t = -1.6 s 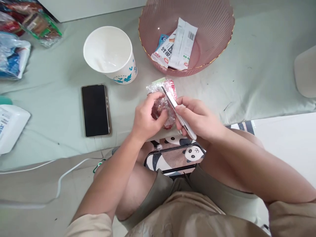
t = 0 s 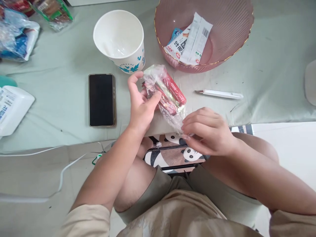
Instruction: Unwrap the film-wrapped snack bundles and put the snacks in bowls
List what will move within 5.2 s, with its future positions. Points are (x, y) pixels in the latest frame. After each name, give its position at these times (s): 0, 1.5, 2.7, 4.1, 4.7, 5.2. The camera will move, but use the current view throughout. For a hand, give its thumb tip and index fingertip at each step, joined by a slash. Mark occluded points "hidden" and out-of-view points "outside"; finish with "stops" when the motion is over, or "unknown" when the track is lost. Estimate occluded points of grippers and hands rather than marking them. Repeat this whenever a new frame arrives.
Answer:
red snack bar bunch: (165, 94) (166, 106) (166, 99) (196, 33) stops
clear plastic film: (167, 102) (171, 115) (166, 114) (144, 126) (171, 111) (164, 99)
left hand: (162, 89)/(147, 74) (168, 108)/(162, 100) (165, 96)/(151, 98) (132, 105)/(128, 110) (157, 99)/(157, 94) (141, 76)/(143, 89)
right hand: (185, 137)/(186, 138) (181, 102)/(186, 102) (165, 113)/(172, 97) (177, 90)/(191, 21) (198, 89)/(199, 99) (197, 98)/(197, 89)

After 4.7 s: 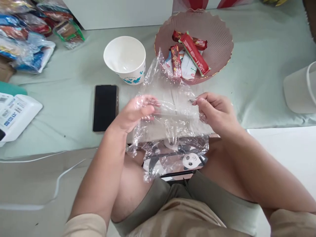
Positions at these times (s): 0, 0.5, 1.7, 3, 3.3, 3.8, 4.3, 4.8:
clear plastic film: (169, 117) (165, 107) (176, 119) (182, 124) (172, 119) (187, 118) (179, 126) (181, 114)
left hand: (157, 108)/(156, 103) (143, 89)/(144, 98) (137, 123)/(144, 123) (176, 128)/(170, 123) (170, 124)/(168, 115) (172, 120)/(171, 114) (172, 109)/(168, 120) (169, 111)/(164, 91)
right hand: (192, 99)/(194, 107) (191, 106)/(192, 98) (217, 118)/(214, 119) (183, 119)/(188, 124) (176, 126)/(174, 122) (193, 115)/(188, 116) (196, 99)/(186, 124) (185, 115)/(190, 112)

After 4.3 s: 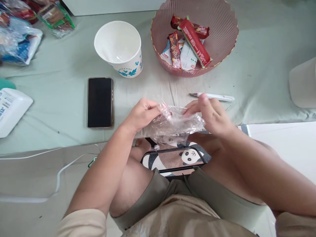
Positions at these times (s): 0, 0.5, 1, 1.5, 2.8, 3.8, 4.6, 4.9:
clear plastic film: (176, 121) (176, 107) (176, 114) (165, 110) (106, 43) (125, 56) stops
green cracker packet bunch: (57, 18) (57, 18) (57, 18) (57, 18) (57, 18) (57, 18) (42, 18) (149, 102)
clear plastic film: (58, 24) (58, 24) (58, 24) (58, 24) (58, 24) (58, 24) (28, 18) (148, 101)
left hand: (170, 103)/(165, 115) (165, 104)/(161, 84) (163, 105)/(158, 101) (152, 106)/(154, 101) (65, 59)/(69, 73) (27, 64)/(29, 73) (12, 68)/(13, 77) (45, 58)/(62, 74)
right hand: (196, 92)/(184, 119) (183, 109)/(189, 106) (191, 103)/(188, 102) (169, 118)/(171, 111) (115, 35)/(104, 27) unknown

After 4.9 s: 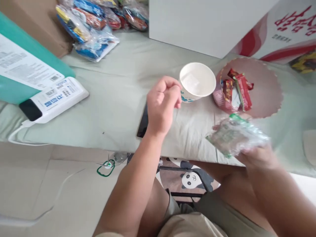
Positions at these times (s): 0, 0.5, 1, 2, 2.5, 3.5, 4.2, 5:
white craft knife: (252, 138) (252, 138) (247, 135) (227, 139) (256, 135) stops
green cracker packet bunch: (236, 135) (217, 125) (206, 119) (202, 114) (211, 126) (218, 134) (205, 116) (219, 141)
clear plastic film: (241, 136) (220, 125) (212, 116) (209, 113) (218, 125) (225, 135) (217, 127) (217, 149)
left hand: (182, 82)/(181, 94) (233, 139)/(226, 113) (221, 126)/(212, 110) (219, 122)/(202, 106) (220, 121)/(212, 116) (228, 132)/(222, 128) (218, 116)/(205, 110) (231, 150)/(223, 128)
right hand: (246, 151)/(236, 118) (236, 134)/(235, 124) (240, 137)/(242, 136) (220, 141)/(219, 153) (234, 136)/(233, 124) (233, 137)/(233, 135) (236, 146)/(234, 150) (245, 134)/(239, 136)

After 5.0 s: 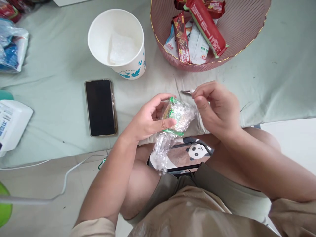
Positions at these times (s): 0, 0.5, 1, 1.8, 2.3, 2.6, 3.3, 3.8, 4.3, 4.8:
green cracker packet bunch: (176, 117) (174, 119) (171, 111) (163, 105) (160, 99) (176, 109) (175, 104) (167, 98) (170, 106) (169, 101)
clear plastic film: (172, 128) (173, 131) (174, 115) (170, 99) (176, 98) (190, 108) (184, 106) (186, 95) (192, 102) (195, 99)
left hand: (178, 126)/(176, 100) (180, 131)/(177, 104) (174, 117)/(166, 99) (166, 105)/(154, 94) (154, 93)/(150, 85) (179, 103)/(162, 105) (184, 118)/(168, 89) (168, 102)/(158, 86) (169, 111)/(163, 90) (166, 101)/(159, 88)
right hand: (193, 100)/(190, 104) (188, 105)/(188, 108) (187, 108)/(190, 98) (184, 114)/(190, 120) (210, 100)/(212, 105) (188, 116)/(188, 114) (185, 110)/(190, 92) (215, 82)/(210, 86) (227, 70)/(227, 80) (241, 85)/(238, 78)

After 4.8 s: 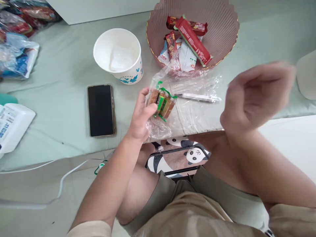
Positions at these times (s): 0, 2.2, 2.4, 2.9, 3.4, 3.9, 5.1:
green cracker packet bunch: (162, 102) (188, 101) (190, 98) (197, 92) (202, 89) (234, 71) (225, 18)
clear plastic film: (184, 100) (164, 104) (171, 99) (166, 100) (162, 97) (153, 90) (163, 125)
left hand: (158, 101)/(154, 91) (155, 116)/(146, 90) (143, 113)/(143, 95) (148, 96)/(144, 108) (141, 86)/(139, 100) (124, 93)/(116, 110) (113, 108)/(115, 116)
right hand: (219, 87)/(217, 82) (184, 116)/(187, 91) unknown

